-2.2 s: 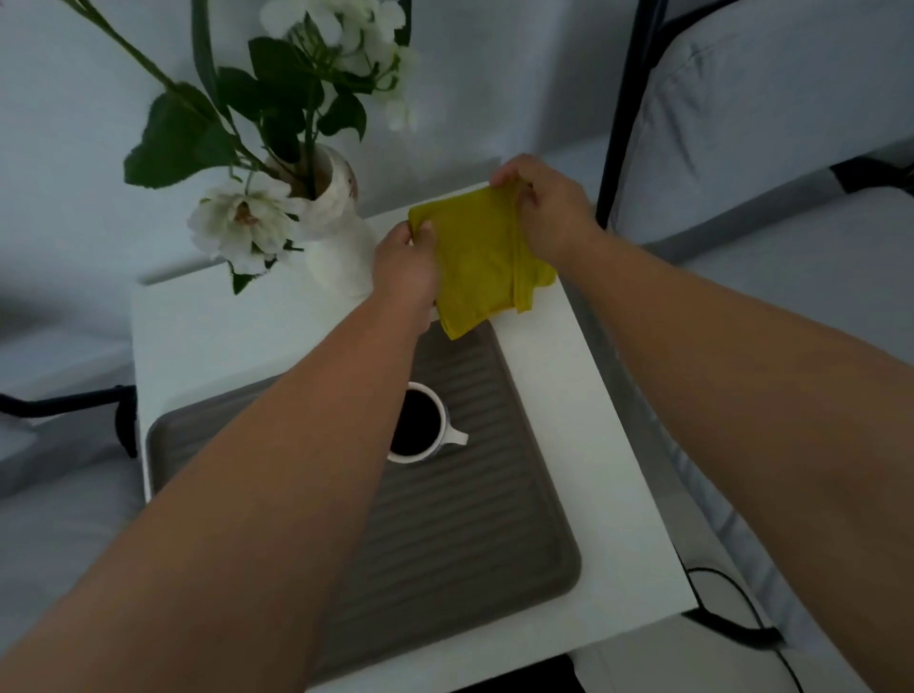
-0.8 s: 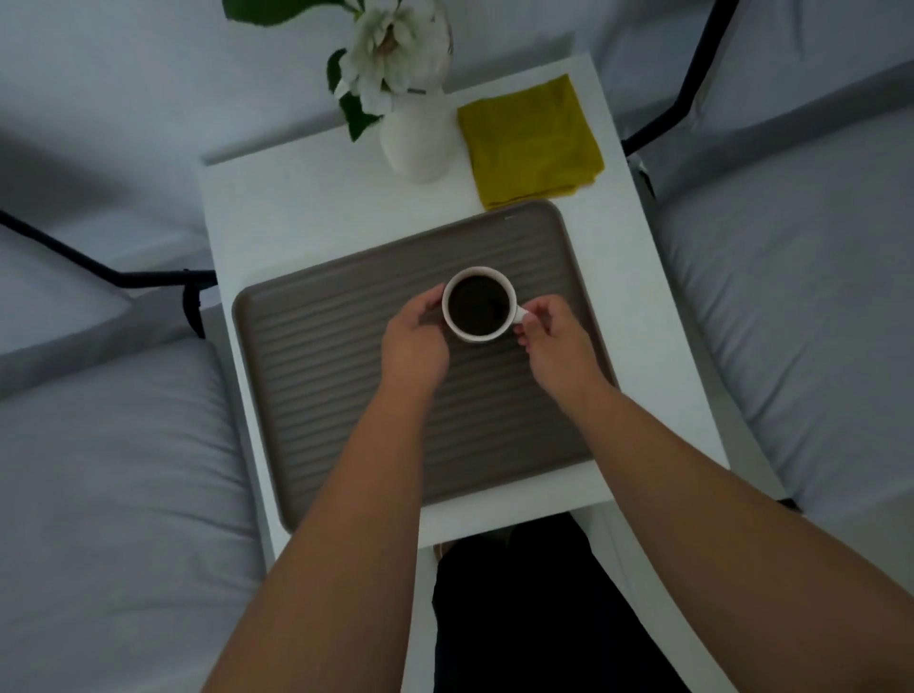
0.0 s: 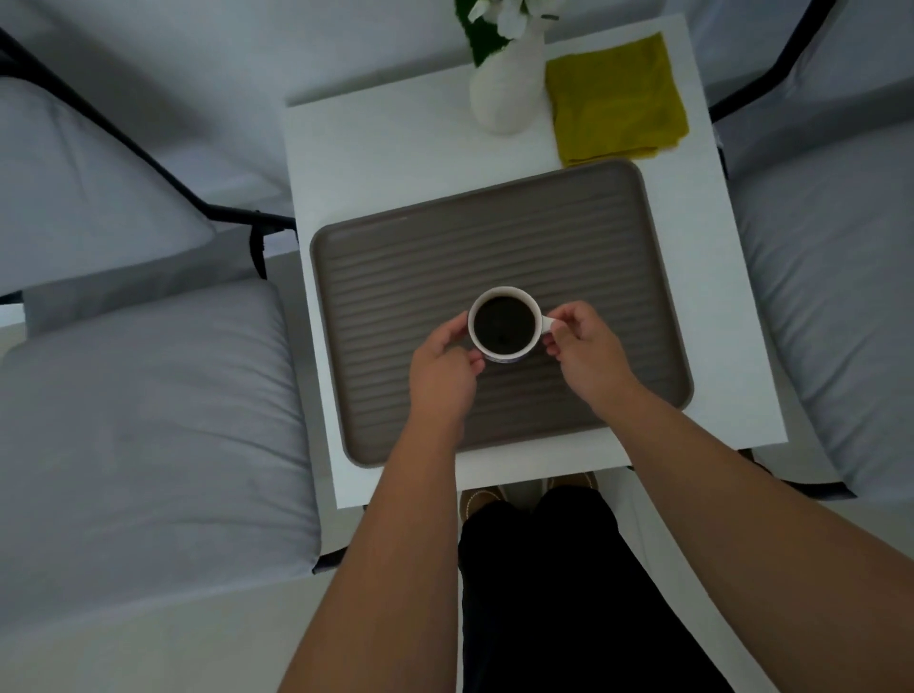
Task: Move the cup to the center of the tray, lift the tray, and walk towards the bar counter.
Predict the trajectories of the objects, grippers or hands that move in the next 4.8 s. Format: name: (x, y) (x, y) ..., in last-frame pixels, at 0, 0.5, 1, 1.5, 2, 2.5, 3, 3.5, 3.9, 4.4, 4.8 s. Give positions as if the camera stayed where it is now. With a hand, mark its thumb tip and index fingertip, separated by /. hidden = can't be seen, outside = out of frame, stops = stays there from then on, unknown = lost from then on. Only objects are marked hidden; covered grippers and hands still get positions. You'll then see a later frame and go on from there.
white and blue coffee cup: (504, 324) (501, 332) (501, 332) (526, 362) (724, 476) outside hidden hidden hidden hidden hidden
gray ribbed tray: (496, 312) (496, 312) (494, 315) (518, 347) (687, 453) outside hidden hidden hidden hidden hidden
left hand: (468, 360)/(472, 315) (394, 358)/(399, 331) (331, 370)/(327, 367) (323, 388)/(315, 380) (340, 392)/(355, 351) unknown
right hand: (555, 320)/(544, 320) (622, 299)/(625, 280) (674, 318)/(678, 305) (727, 367)/(725, 355) outside outside unknown

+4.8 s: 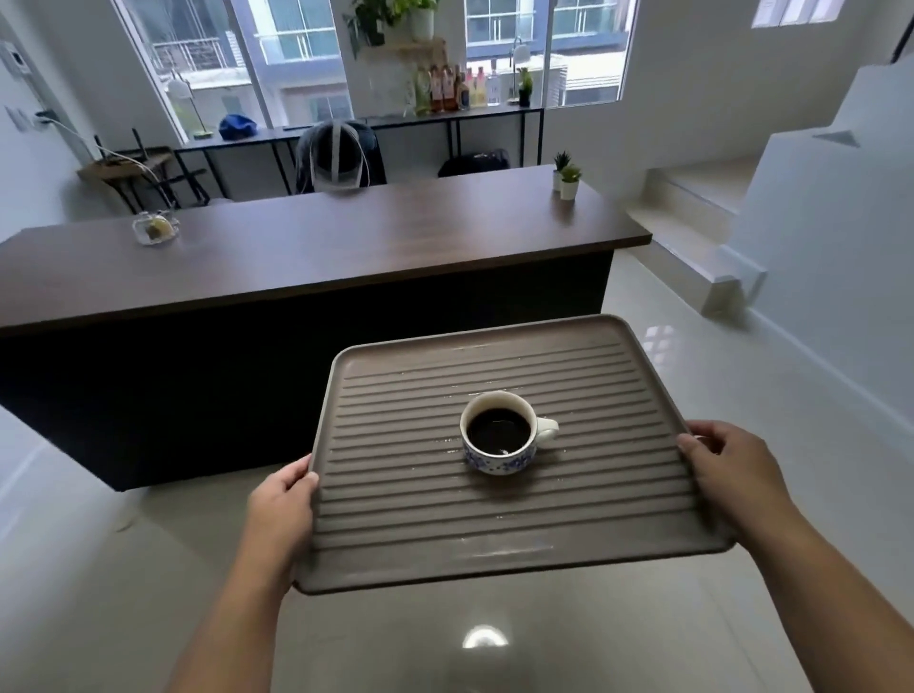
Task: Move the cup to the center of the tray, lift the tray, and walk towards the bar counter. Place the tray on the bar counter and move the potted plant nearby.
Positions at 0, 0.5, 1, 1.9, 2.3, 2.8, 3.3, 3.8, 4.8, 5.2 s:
white and blue coffee cup: (498, 433) (482, 263) (494, 206) (500, 180) (497, 176) (496, 169) stops
gray ribbed tray: (498, 447) (486, 308) (492, 250) (491, 228) stops
left hand: (315, 480)/(324, 456) (366, 304)/(375, 289) (407, 242)/(410, 233) (420, 226)/(414, 226) (415, 227)/(411, 227) (414, 228)/(410, 227) (414, 227)/(407, 226) (494, 214)/(471, 190) (498, 195)/(475, 171) (548, 161)/(537, 144)
right hand: (678, 439)/(672, 429) (597, 287)/(593, 286) (575, 228)/(575, 227) (565, 199)/(563, 202) (561, 199)/(558, 202) (562, 204)/(562, 206) (562, 202)/(562, 204) (521, 199)/(515, 192) (520, 192)/(515, 184) (572, 185)/(587, 177)

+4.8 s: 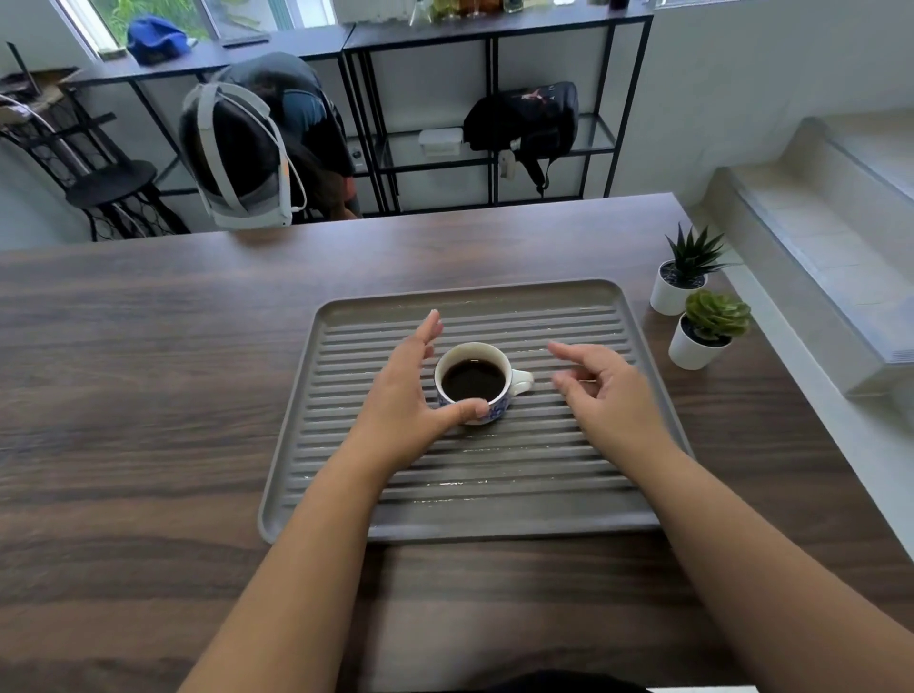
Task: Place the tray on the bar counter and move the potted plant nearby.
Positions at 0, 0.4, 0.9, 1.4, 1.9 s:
spiky dark succulent in white pot: (683, 274) (683, 274) (692, 261) (695, 242) (610, 194)
light green rosette succulent in white pot: (707, 330) (707, 330) (713, 311) (746, 276) (684, 211)
left hand: (488, 410)/(439, 311) (655, 301)/(632, 231) (699, 289)/(680, 223) (702, 263)/(679, 187) (627, 209)/(566, 153)
right hand: (558, 377)/(550, 346) (714, 374)/(766, 356) (675, 326)/(726, 302) (714, 291)/(756, 272) (662, 225)/(697, 209)

